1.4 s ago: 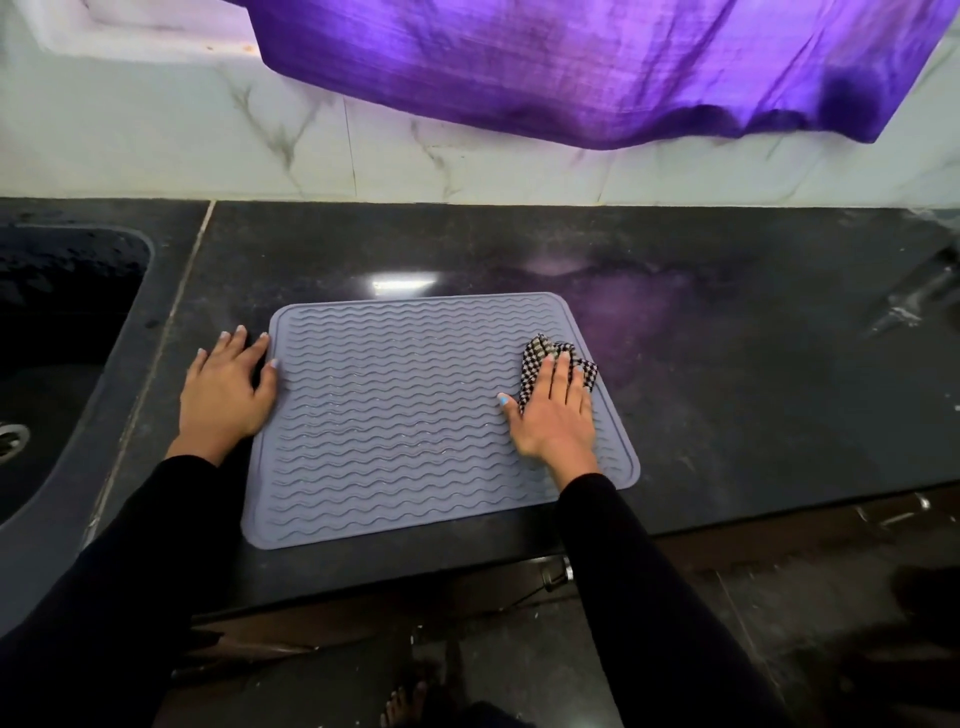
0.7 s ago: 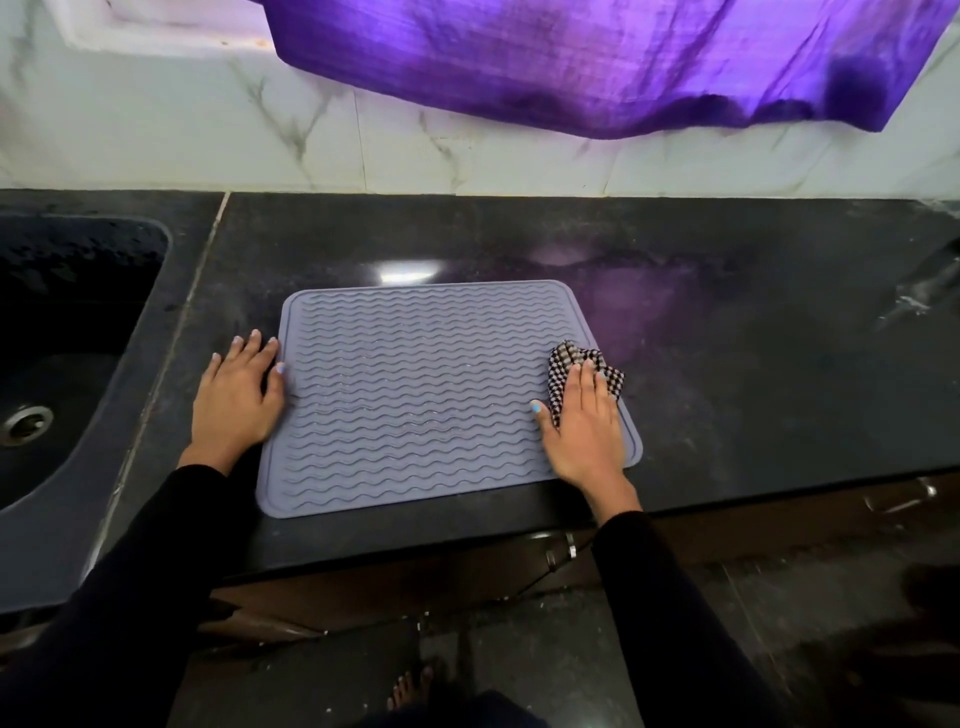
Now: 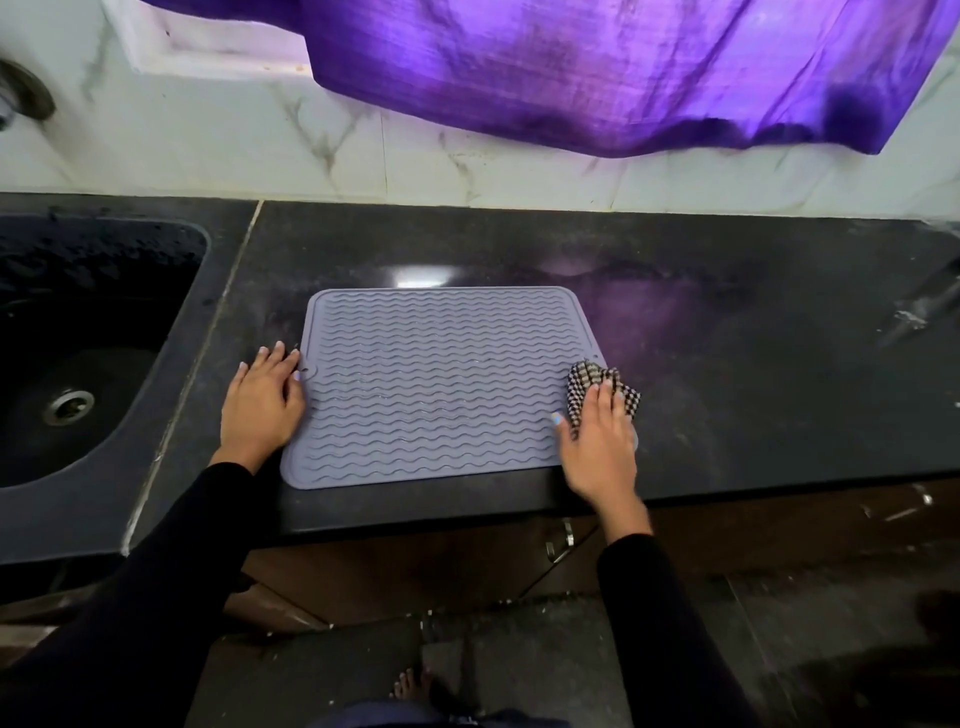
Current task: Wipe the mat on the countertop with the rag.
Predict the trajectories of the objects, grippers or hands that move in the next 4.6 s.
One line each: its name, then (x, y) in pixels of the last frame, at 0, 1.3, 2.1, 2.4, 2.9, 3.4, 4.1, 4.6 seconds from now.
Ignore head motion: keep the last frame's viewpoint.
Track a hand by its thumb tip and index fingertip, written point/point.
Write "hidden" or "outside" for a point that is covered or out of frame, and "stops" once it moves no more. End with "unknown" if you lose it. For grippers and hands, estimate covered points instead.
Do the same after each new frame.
black and white checkered rag: (600, 395) (499, 374) (453, 385) (472, 361) (402, 381) (371, 372) (378, 342) (339, 360)
right hand: (561, 407)/(599, 378) (469, 391)/(487, 367) (425, 403)/(442, 366) (466, 343)/(468, 343) (358, 416)/(385, 363) (330, 407)/(354, 357) (360, 304)/(363, 307) (303, 396)/(326, 349)

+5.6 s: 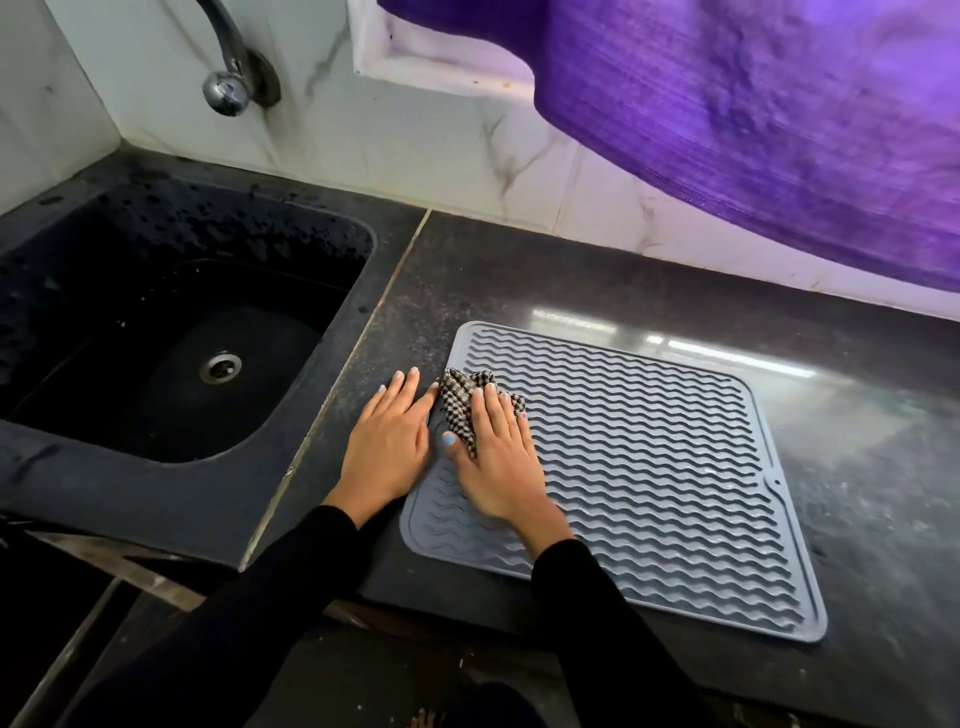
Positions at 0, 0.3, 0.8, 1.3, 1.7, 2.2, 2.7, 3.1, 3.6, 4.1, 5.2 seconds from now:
black and white checkered rag: (477, 402) (567, 386) (505, 415) (561, 387) (500, 413) (566, 396) (526, 406) (518, 382) (482, 412) (516, 385) (524, 435)
left hand: (423, 413)/(429, 382) (423, 415)/(430, 381) (423, 415)/(430, 382) (436, 416)/(434, 381) (436, 417)/(433, 384) (431, 399)/(429, 377) (448, 387)/(443, 350) stops
right hand: (450, 427)/(479, 387) (595, 363)/(561, 358) (453, 442)/(496, 393) (567, 369)/(555, 358) (451, 440)/(485, 387) (592, 371)/(551, 359) (469, 433)/(510, 384) (507, 385)/(512, 356) (482, 462)/(465, 398) (500, 420)/(503, 373) (515, 467)/(519, 422)

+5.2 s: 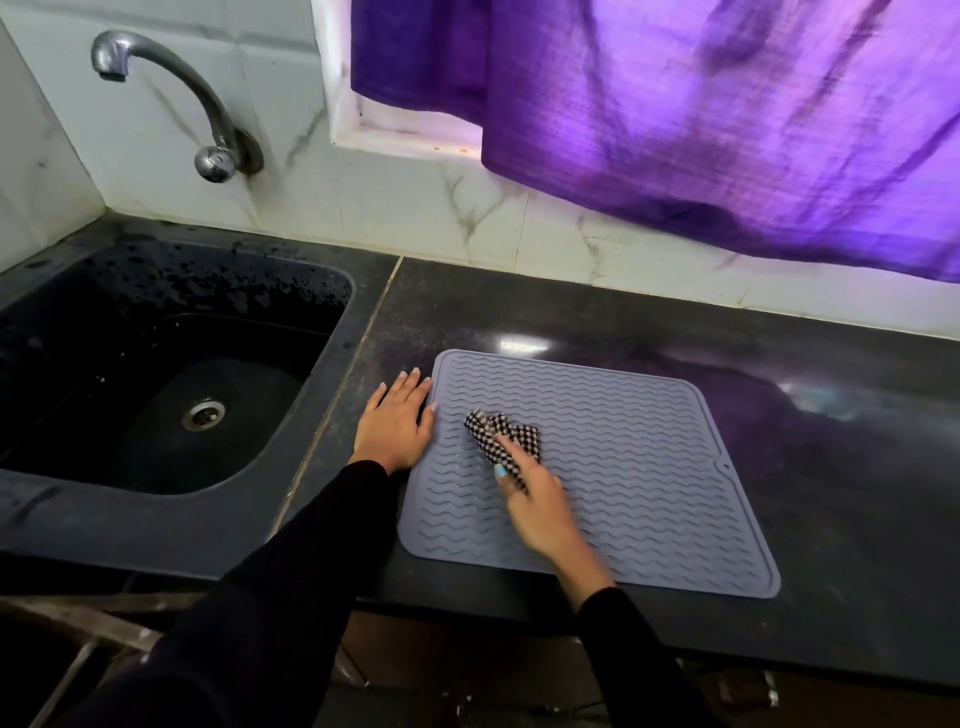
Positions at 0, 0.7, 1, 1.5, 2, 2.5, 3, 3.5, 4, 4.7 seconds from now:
black and white checkered rag: (504, 441) (547, 450) (541, 439) (587, 446) (622, 401) (548, 411) (620, 382) (529, 394) (667, 394) (541, 384)
left hand: (434, 403)/(426, 377) (438, 408)/(424, 376) (436, 407)/(424, 376) (437, 406)/(423, 377) (436, 406)/(425, 375) (430, 403)/(425, 375) (426, 399)/(423, 375) (427, 401)/(426, 374) (434, 383)/(430, 359) (435, 385)/(428, 355)
right hand: (498, 470)/(499, 430) (521, 481)/(540, 431) (555, 440)/(557, 421) (542, 472)/(576, 423) (635, 400)/(642, 384) (510, 429)/(531, 387) (599, 388)/(614, 366) (496, 405)/(504, 376) (639, 393)/(647, 381) (562, 374)/(544, 371)

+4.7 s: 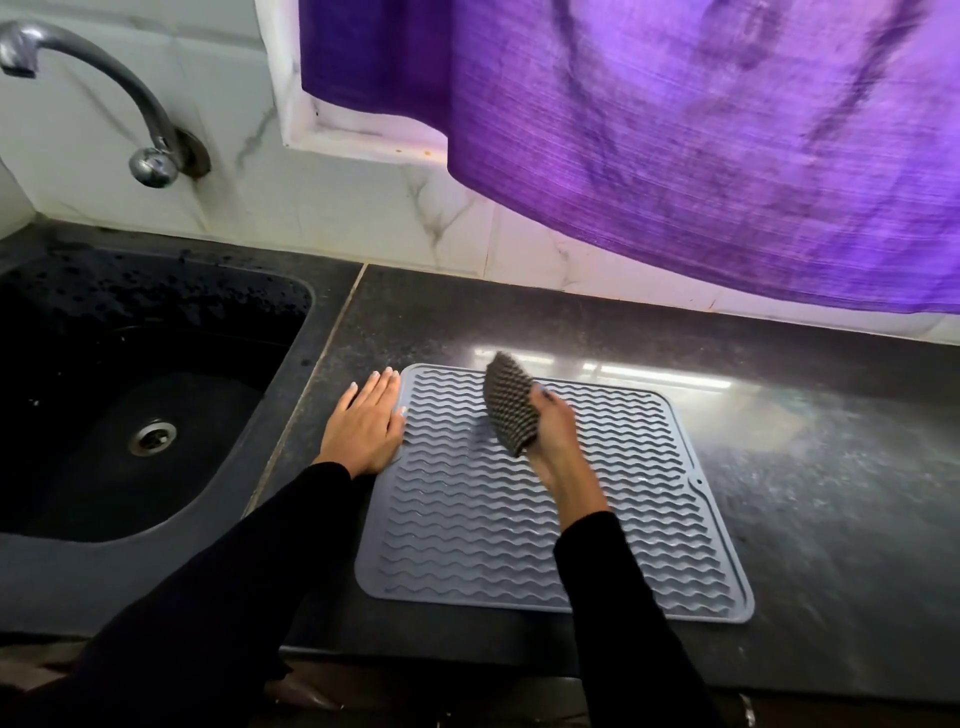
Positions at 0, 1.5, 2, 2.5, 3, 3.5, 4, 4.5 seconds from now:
black and white checkered rag: (510, 402) (552, 430) (585, 420) (558, 458) (447, 440) (501, 447) (446, 446) (508, 452)
left hand: (399, 404)/(393, 371) (396, 406)/(393, 372) (395, 406)/(389, 376) (386, 432)/(383, 400) stops
right hand: (532, 392)/(513, 388) (522, 450)/(537, 415) (602, 414)/(597, 403) (521, 469)/(539, 437) (433, 468)/(419, 423) (497, 465)/(485, 443) (430, 483)/(409, 445) (514, 468)/(497, 450)

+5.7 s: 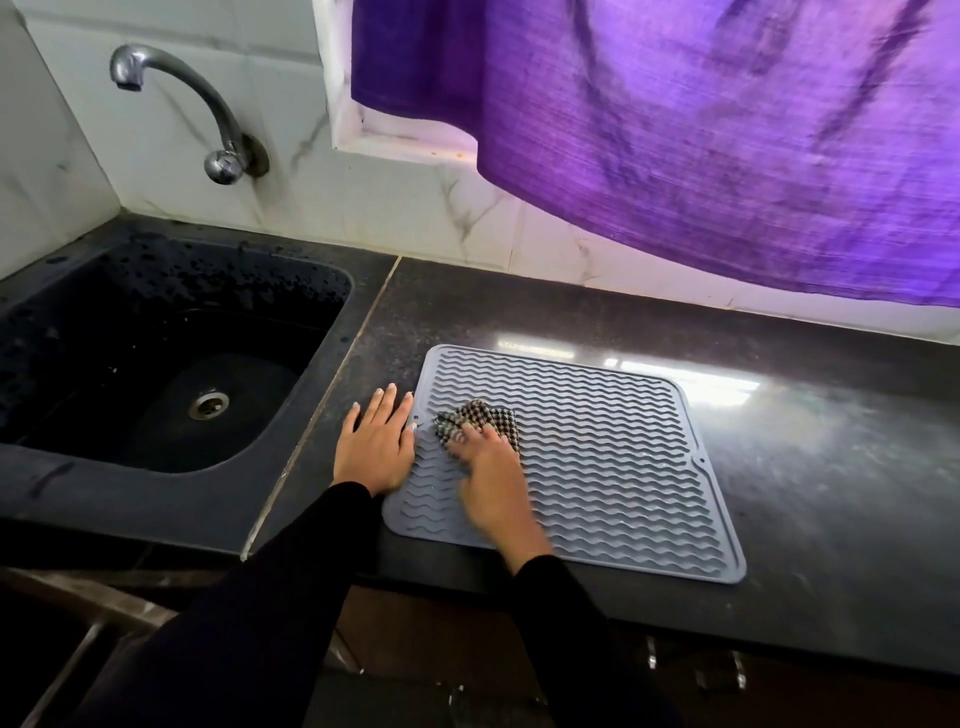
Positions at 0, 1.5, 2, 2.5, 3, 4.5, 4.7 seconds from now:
black and white checkered rag: (478, 425) (590, 475) (549, 482) (611, 458) (592, 495) (480, 464) (477, 483)
right hand: (474, 462)/(455, 423) (625, 510)/(599, 475) (568, 508)/(541, 487) (623, 484)/(605, 450) (615, 551)/(582, 500) (497, 507)/(476, 455) (503, 538)/(465, 500)

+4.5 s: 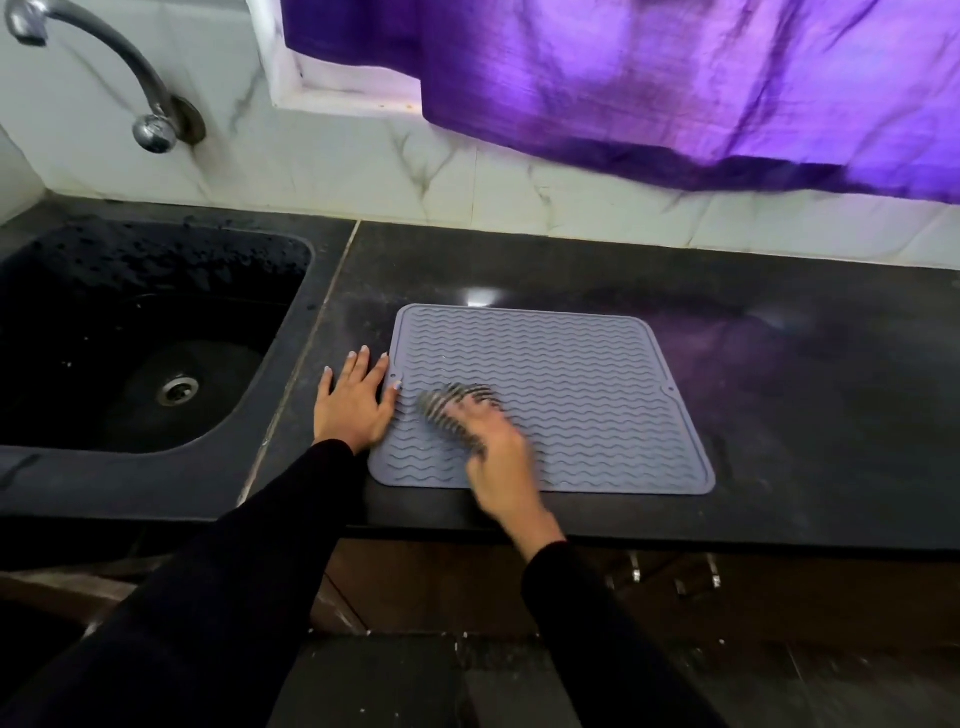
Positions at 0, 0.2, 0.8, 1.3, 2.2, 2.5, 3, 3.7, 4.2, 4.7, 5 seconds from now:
black and white checkered rag: (461, 410) (459, 428) (550, 365) (466, 388) (538, 369) (544, 355) (514, 364) (547, 330) (475, 358) (555, 319) (521, 335)
left hand: (395, 379)/(381, 354) (393, 380)/(381, 352) (392, 379)/(381, 352) (392, 378)/(381, 352) (390, 379)/(383, 351) (389, 380)/(383, 351) (390, 379)/(382, 353) (391, 358)/(382, 338) (394, 361)/(390, 332) (392, 343)/(391, 317) (393, 344)/(393, 317)
right hand: (480, 448)/(455, 401) (489, 477)/(449, 446) (554, 376)/(557, 345) (443, 405)/(458, 376) (505, 381)/(528, 357) (577, 338)/(565, 346) (493, 371)/(506, 358) (534, 343)/(540, 339) (450, 377)/(472, 347) (534, 328)/(560, 318) (487, 349)/(507, 324)

